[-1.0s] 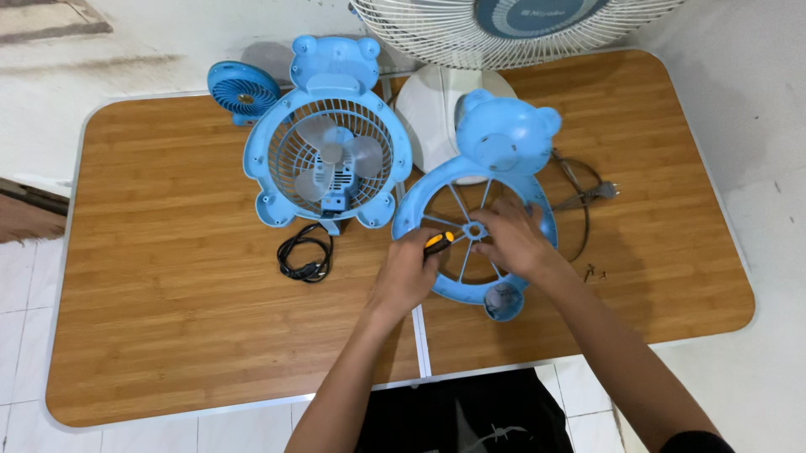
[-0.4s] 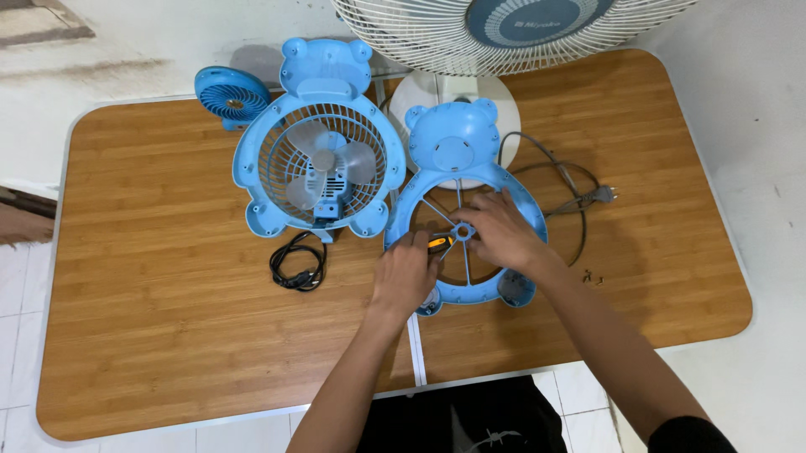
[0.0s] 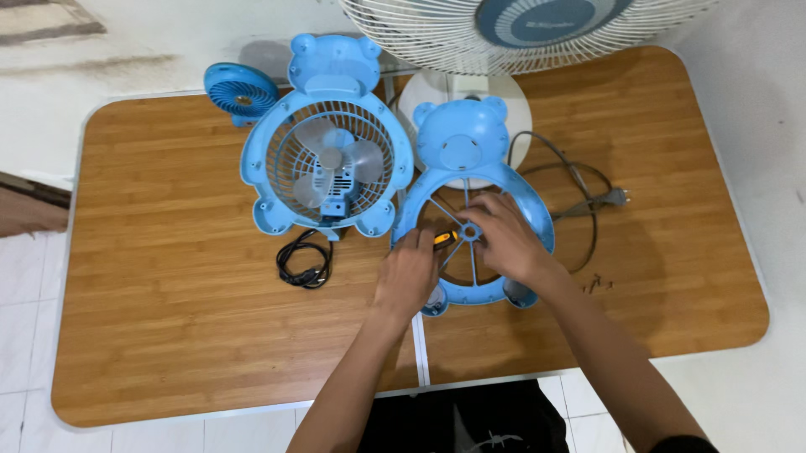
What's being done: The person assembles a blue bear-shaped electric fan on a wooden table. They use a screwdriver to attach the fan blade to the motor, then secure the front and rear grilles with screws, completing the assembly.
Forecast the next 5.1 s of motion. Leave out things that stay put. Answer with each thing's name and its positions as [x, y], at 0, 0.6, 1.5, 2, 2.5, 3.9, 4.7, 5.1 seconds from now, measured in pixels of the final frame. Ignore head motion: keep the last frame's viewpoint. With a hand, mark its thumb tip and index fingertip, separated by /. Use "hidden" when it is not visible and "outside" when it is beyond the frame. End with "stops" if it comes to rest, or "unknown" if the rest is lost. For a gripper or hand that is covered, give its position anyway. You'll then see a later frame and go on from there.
blue bear-face front fan cover: [470, 226] [470, 227] [466, 223] [484, 227] [473, 225] [494, 234] [553, 253] [561, 256]
black and orange screwdriver: [442, 240] [374, 260] [361, 273] [355, 279] stops
left hand: [439, 252]/[429, 240] [383, 266]/[364, 240] [381, 263]/[374, 247] [429, 253]/[424, 225] [411, 234]/[409, 219] [479, 244]/[463, 204] [549, 277]/[531, 240] [559, 278]/[549, 249]
right hand: [471, 242]/[458, 215] [421, 251]/[415, 218] [463, 265]/[454, 224] [482, 252]/[469, 234] [463, 246]/[458, 221] [492, 228]/[498, 194] [612, 240]/[604, 195] [643, 248]/[644, 198]

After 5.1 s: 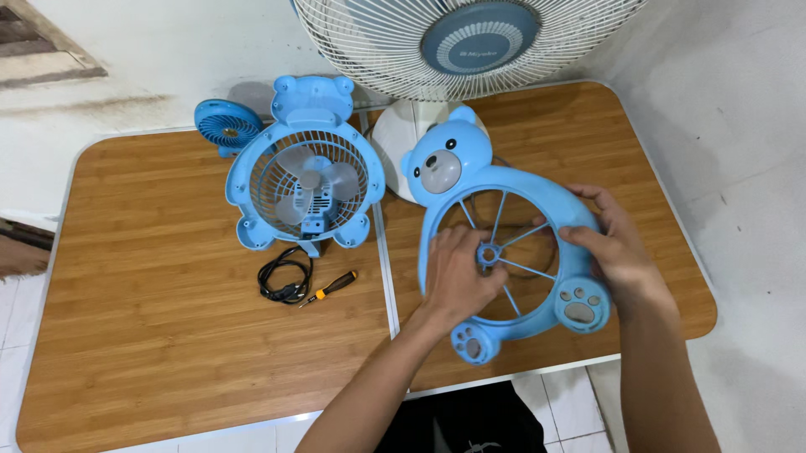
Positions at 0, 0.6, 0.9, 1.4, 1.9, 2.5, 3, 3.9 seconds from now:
blue bear-face front fan cover: [499, 247] [379, 219] [332, 193] [313, 163] [306, 165] [331, 174] [351, 186] [352, 191]
blue rear fan housing with motor and blades: [307, 177] [307, 177] [307, 177] [307, 177] [295, 170] [323, 182] [344, 195] [349, 200]
left hand: [498, 266]/[488, 241] [380, 238]/[377, 215] [334, 210]/[331, 183] [227, 163]/[206, 155] [254, 186]/[217, 166] [281, 202]/[245, 174] [300, 213]/[263, 187] [295, 211]/[271, 198]
right hand: [565, 234]/[566, 192] [431, 204]/[447, 183] [388, 174]/[402, 165] [370, 152]/[384, 148] [359, 149]/[373, 144] [382, 158]/[397, 152] [406, 169]/[421, 161] [406, 174]/[421, 165]

